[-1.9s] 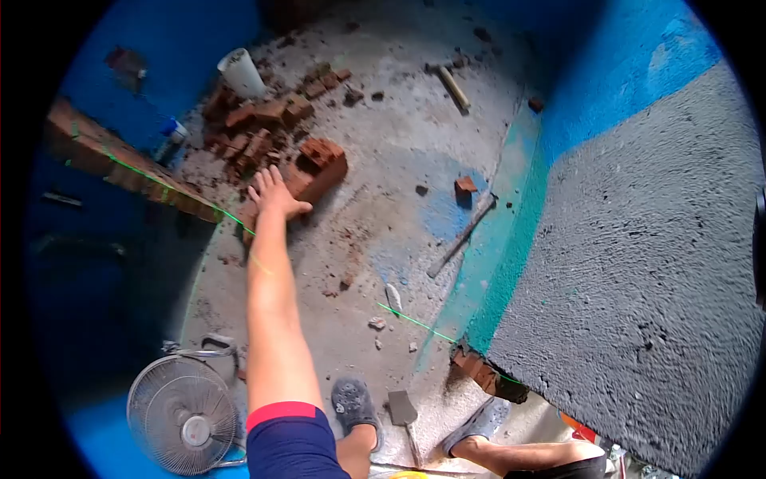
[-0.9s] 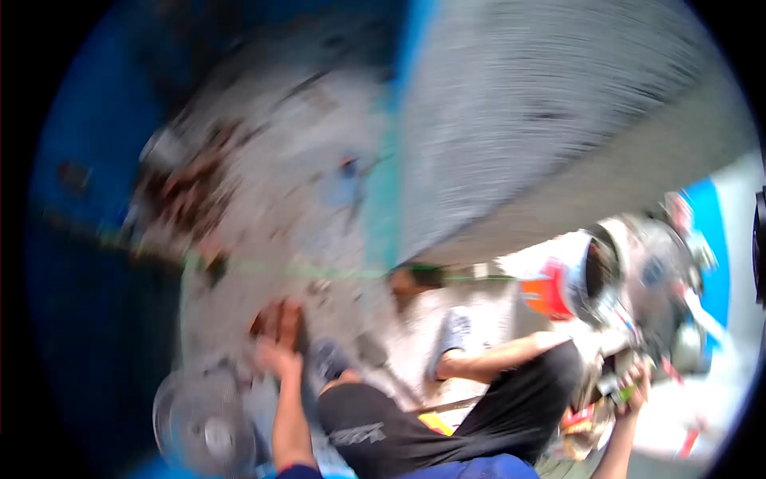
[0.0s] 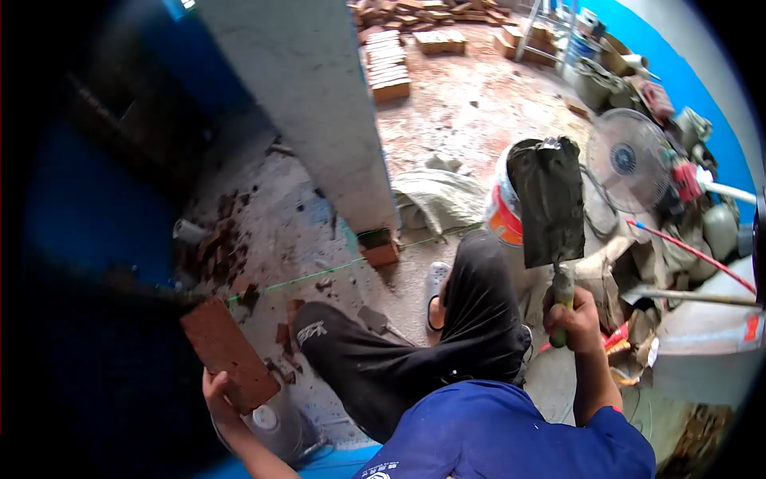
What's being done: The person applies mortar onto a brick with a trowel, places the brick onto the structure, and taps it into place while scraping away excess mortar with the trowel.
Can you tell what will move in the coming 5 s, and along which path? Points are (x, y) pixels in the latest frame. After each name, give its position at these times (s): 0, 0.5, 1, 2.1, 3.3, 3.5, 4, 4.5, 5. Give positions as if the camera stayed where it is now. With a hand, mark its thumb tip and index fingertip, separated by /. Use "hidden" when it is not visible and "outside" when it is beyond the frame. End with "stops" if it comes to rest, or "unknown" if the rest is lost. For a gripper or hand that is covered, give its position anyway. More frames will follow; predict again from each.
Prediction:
red brick: (230, 354) (350, 360) (392, 313) (494, 215) (526, 244) (520, 249) (515, 252) (513, 261) (519, 264)
green-handled trowel: (552, 234) (432, 283) (479, 266) (519, 195) (562, 259) (554, 277) (617, 250) (572, 289) (593, 253)
left hand: (222, 376)/(221, 354) (323, 377)/(342, 341) (349, 330)/(377, 308) (483, 227)/(481, 216) (490, 221)/(522, 219) (485, 228)/(520, 225) (480, 230)/(515, 227) (480, 236)/(516, 236) (483, 236)/(519, 236)
right hand: (551, 311)/(549, 308) (448, 351)/(460, 330) (521, 295)/(520, 276) (527, 190)/(536, 193) (566, 289)/(571, 274) (559, 304)/(563, 290) (616, 306)/(623, 292) (608, 301)/(602, 319) (621, 283)/(631, 281)

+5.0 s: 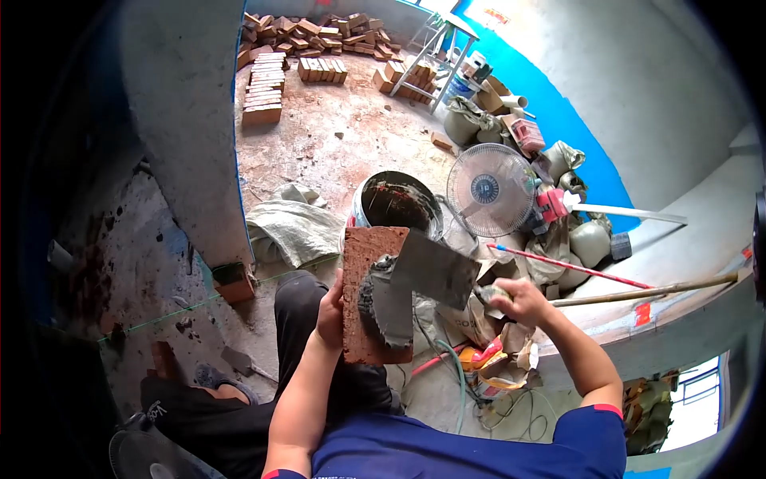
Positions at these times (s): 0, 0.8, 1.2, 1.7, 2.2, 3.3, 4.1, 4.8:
red brick: (377, 295) (378, 300) (382, 305) (382, 298) (383, 302) (371, 279) (368, 285) (379, 286)
green-handled trowel: (455, 278) (450, 253) (440, 244) (444, 243) (437, 264) (449, 373) (386, 285) (426, 284)
left hand: (337, 269)/(375, 267) (343, 274)/(381, 273) (347, 279)/(383, 278) (347, 273)/(384, 272) (346, 270)/(383, 268) (336, 261)/(368, 249) (343, 266)/(368, 251) (345, 267)/(371, 255)
right hand: (489, 302)/(498, 299) (491, 284)/(510, 263) (481, 253)/(495, 264) (495, 256)/(503, 269) (495, 252)/(506, 278) (498, 378)/(491, 384) (429, 289)/(445, 313) (476, 280)/(462, 309)

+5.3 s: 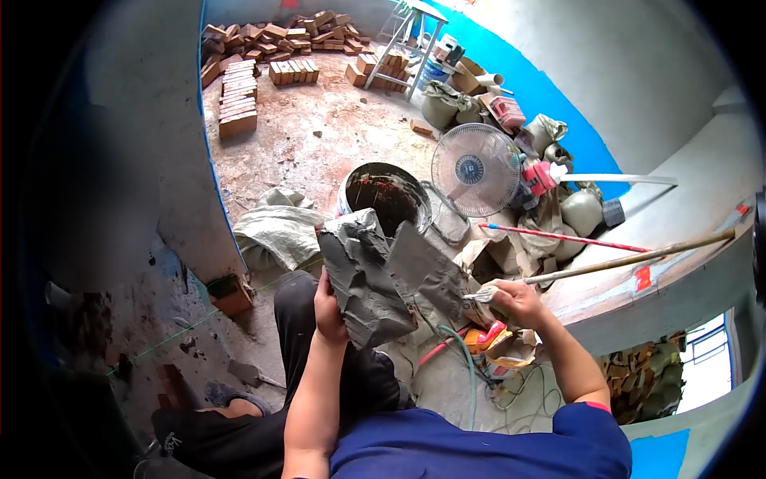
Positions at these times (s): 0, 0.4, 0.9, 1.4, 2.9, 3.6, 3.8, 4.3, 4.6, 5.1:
red brick: (365, 280) (376, 287) (385, 292) (378, 288) (219, 378) (214, 415) (214, 416) (216, 394) (230, 343) (231, 290)
green-handled trowel: (445, 280) (447, 213) (440, 213) (438, 224) (392, 377) (388, 339) (422, 232) (414, 222) (419, 242) (419, 242)
left hand: (338, 271)/(348, 249) (351, 279)/(360, 253) (347, 270)/(380, 264) (341, 267)/(373, 256) (184, 412)/(196, 351) (183, 428)/(204, 388) (178, 413)/(207, 378) (182, 408)/(202, 355) (195, 356)/(204, 329) (207, 296)/(223, 272)
right hand: (491, 293)/(482, 299) (484, 230)/(487, 236) (488, 211)/(499, 230) (482, 222)/(497, 246) (444, 366)/(461, 381) (427, 332)/(448, 358) (462, 244)/(458, 263) (415, 240)/(416, 238) (354, 296)/(347, 267) (255, 299)/(257, 286)

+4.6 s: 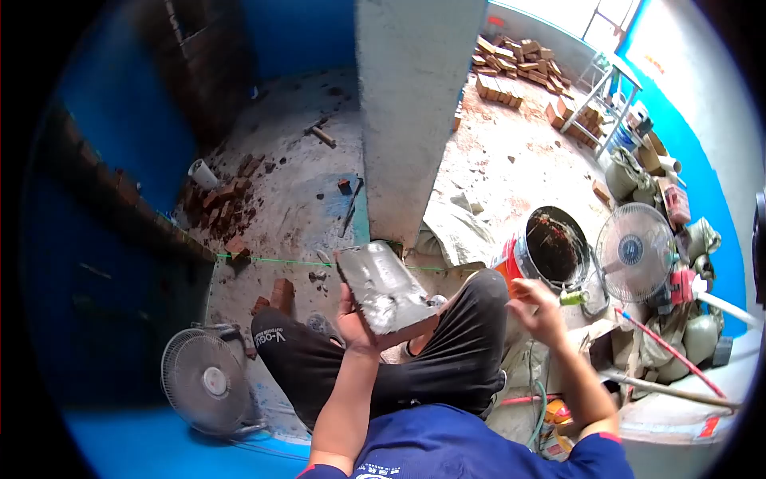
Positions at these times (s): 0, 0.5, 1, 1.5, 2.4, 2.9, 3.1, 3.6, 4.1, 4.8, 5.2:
red brick: (384, 292) (406, 253) (384, 230) (387, 229) (395, 231) (388, 225) stops
narrow steel brick trowel: (363, 331) (363, 331) (363, 331) (363, 331) (363, 331) (363, 331) (363, 331) (363, 331) (504, 389) (406, 279) (386, 260)
left hand: (344, 285)/(366, 270) (381, 247)/(403, 236) (358, 229)/(392, 226) (361, 229)/(395, 229) (382, 248)/(399, 244) (377, 246)/(377, 251) (361, 250)/(361, 259) (381, 259)/(377, 263) (389, 243)/(390, 251) (388, 239)/(392, 245) (388, 238)/(388, 238)
right hand: (508, 309)/(514, 284) (429, 270)/(433, 262) (397, 225)/(407, 232) (394, 224)/(408, 233) (477, 261)/(473, 262) (461, 373)/(464, 374) (446, 390)/(451, 390) (431, 394)/(435, 394) (523, 403)/(527, 400) (526, 312)/(532, 296) (485, 273)/(487, 262)

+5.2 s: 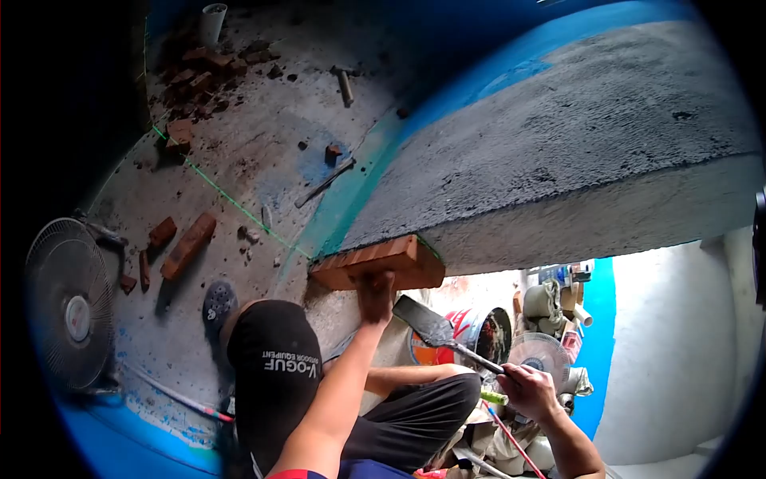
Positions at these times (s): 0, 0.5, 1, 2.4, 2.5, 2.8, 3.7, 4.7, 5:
narrow steel brick trowel: (443, 336) (439, 327) (439, 329) (360, 329) (359, 310) (366, 296) (355, 314) (381, 295) (413, 347)
left hand: (388, 272)/(382, 267) (388, 271)/(378, 266) (391, 273)/(380, 264) (423, 278)/(399, 274) (422, 278)/(402, 277) (411, 274)/(403, 272) (407, 271)/(403, 270) (403, 267)/(403, 287) (391, 257)/(389, 279)
right hand: (501, 379)/(505, 369) (495, 373)/(500, 364) (493, 372)/(497, 363) (421, 346)/(431, 339) (421, 331)/(432, 328) (420, 324)/(433, 326) (411, 333)/(424, 333) (425, 330)/(436, 331) (427, 360)/(438, 361)

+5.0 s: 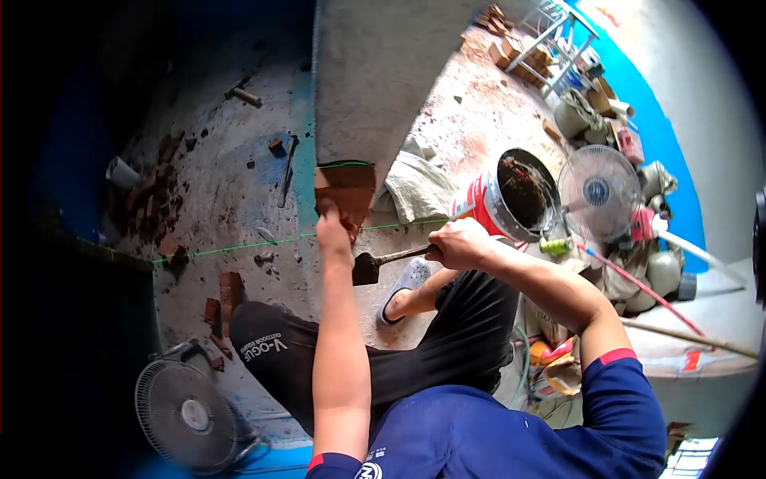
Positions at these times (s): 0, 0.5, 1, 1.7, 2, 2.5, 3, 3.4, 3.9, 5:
narrow steel brick trowel: (381, 261) (382, 260) (373, 227) (383, 247) (369, 239) (418, 226) (558, 202) (615, 180) (253, 262) (295, 245)
left hand: (324, 197)/(343, 212) (334, 176)/(330, 182) (333, 179)/(331, 184) (228, 177)/(221, 176) (218, 178)/(214, 181) (217, 185)/(210, 186) (216, 190)/(212, 189) (188, 188)/(188, 189) (123, 240)/(130, 243) (124, 254)/(135, 250)
right hand: (431, 258)/(446, 251) (426, 261)/(439, 253) (416, 239)/(427, 232) (423, 243)/(436, 236) (408, 244)/(425, 240) (465, 240)/(471, 236) (554, 232)/(543, 248) (576, 246)/(565, 258) (290, 319)/(307, 329) (288, 279)/(291, 295)

